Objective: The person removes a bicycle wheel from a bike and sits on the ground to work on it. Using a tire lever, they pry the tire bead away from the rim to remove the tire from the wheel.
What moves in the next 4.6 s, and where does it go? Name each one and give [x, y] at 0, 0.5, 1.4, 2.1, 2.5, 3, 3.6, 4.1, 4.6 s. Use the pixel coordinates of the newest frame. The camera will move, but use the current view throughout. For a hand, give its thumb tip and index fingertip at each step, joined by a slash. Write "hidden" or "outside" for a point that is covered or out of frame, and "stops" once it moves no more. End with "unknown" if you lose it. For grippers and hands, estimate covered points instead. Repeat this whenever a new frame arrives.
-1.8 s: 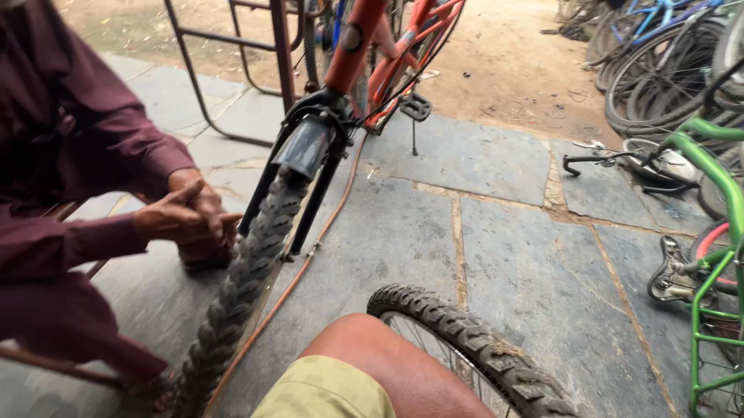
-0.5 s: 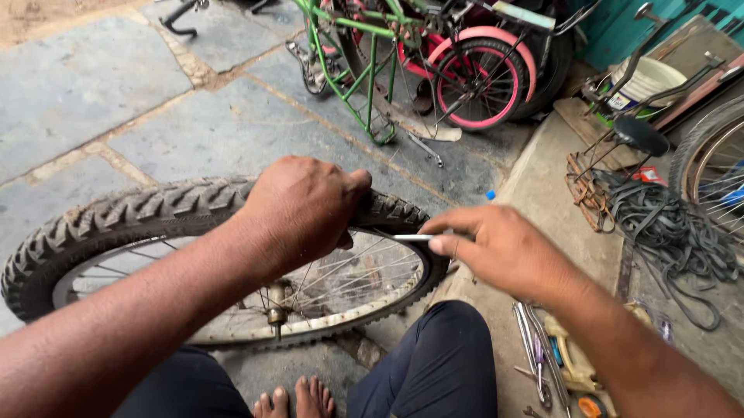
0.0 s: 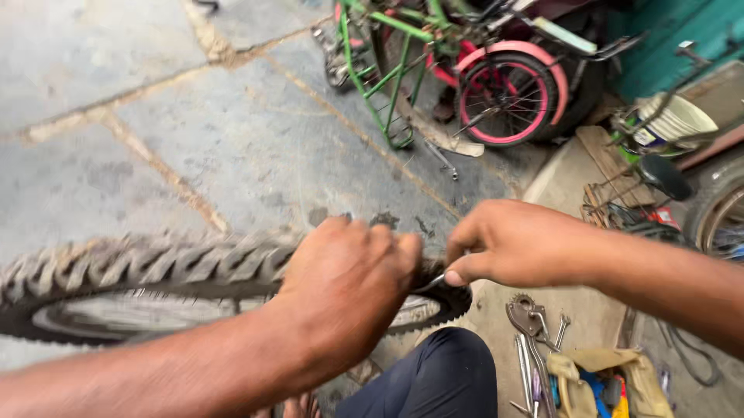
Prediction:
bicycle wheel with knobby black tire: [232, 296] [229, 279] [285, 242] [260, 266] [249, 273] [243, 290] [239, 284] [230, 268] [216, 268]
metal tire lever: [437, 280] [424, 241] [404, 185] [395, 221] [418, 247] [456, 291] [442, 286] [439, 285] [385, 329]
left hand: [390, 276]/[395, 256] [418, 250]/[404, 235] [399, 156]/[405, 138] [356, 190]/[365, 168] [352, 228]/[359, 158] [400, 249]/[385, 222] [407, 279]/[377, 262] [405, 262]/[395, 251] [387, 225]/[368, 209]
right hand: [447, 279]/[451, 268] [446, 251]/[451, 237] [396, 195]/[392, 198] [403, 244]/[407, 238] [433, 304]/[425, 288] [472, 309]/[472, 302] [456, 291]/[463, 301] [448, 291]/[456, 296] [392, 333]/[392, 321]

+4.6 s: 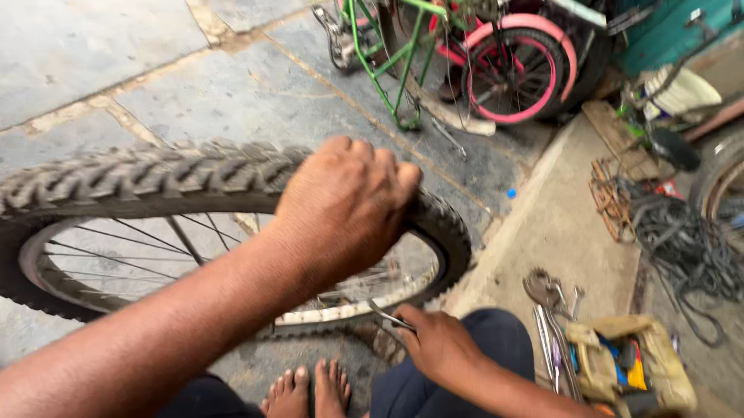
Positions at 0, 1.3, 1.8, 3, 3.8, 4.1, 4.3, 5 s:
bicycle wheel with knobby black tire: [232, 244] [297, 249] [286, 230] [352, 225] [368, 232] [365, 234] [339, 227] [304, 225]
metal tire lever: [393, 318] [479, 245] [497, 216] hidden [267, 191] [339, 229] [384, 252] [523, 325]
left hand: [397, 208]/[379, 192] [439, 249]/[424, 226] [453, 209]/[446, 200] [473, 179]/[464, 136] [465, 183]/[462, 138] [440, 155]/[449, 107] [415, 157]/[424, 101] [444, 197]/[433, 156]
right hand: [399, 322]/[400, 310] [494, 247]/[502, 228] [494, 220]/[511, 208] [372, 254]/[369, 269] [248, 205]/[245, 213] [355, 278]/[354, 268] [438, 279]/[441, 269] [521, 338]/[523, 323]

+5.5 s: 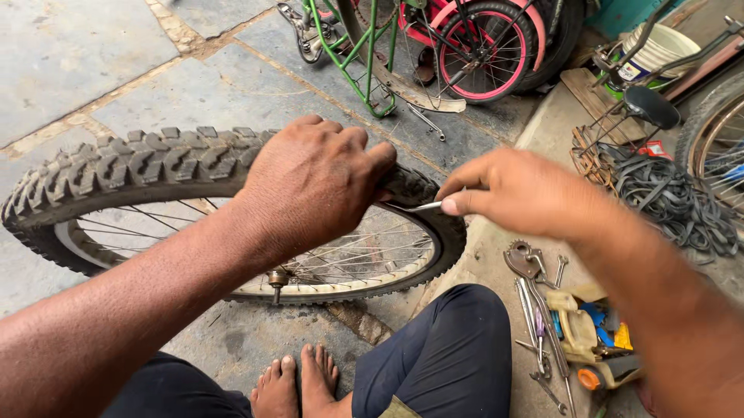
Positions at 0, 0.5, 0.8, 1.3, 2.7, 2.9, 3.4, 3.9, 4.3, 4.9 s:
bicycle wheel with knobby black tire: [244, 226] [228, 215] [224, 210] [201, 218] [203, 216] [186, 219] [198, 217] [180, 232] [267, 243] [242, 230]
metal tire lever: [428, 207] [416, 193] [397, 179] [354, 268] [341, 291] [383, 254] [368, 228] [339, 247] [293, 214] [410, 231]
left hand: [387, 189]/[367, 165] [375, 182]/[370, 173] [368, 156]/[354, 129] [314, 192]/[284, 122] [290, 219]/[289, 147] [333, 221]/[338, 151] [347, 205]/[317, 182] [326, 204]/[341, 171] [212, 159]/[212, 115] [351, 219]/[361, 147]
right hand: [443, 210]/[441, 199] [426, 196]/[431, 191] [402, 200]/[404, 191] [358, 276]/[354, 258] [343, 301]/[344, 287] [381, 269]/[377, 258] [386, 238]/[381, 231] [326, 245]/[311, 253] [301, 242]/[303, 231] [433, 240]/[419, 229]

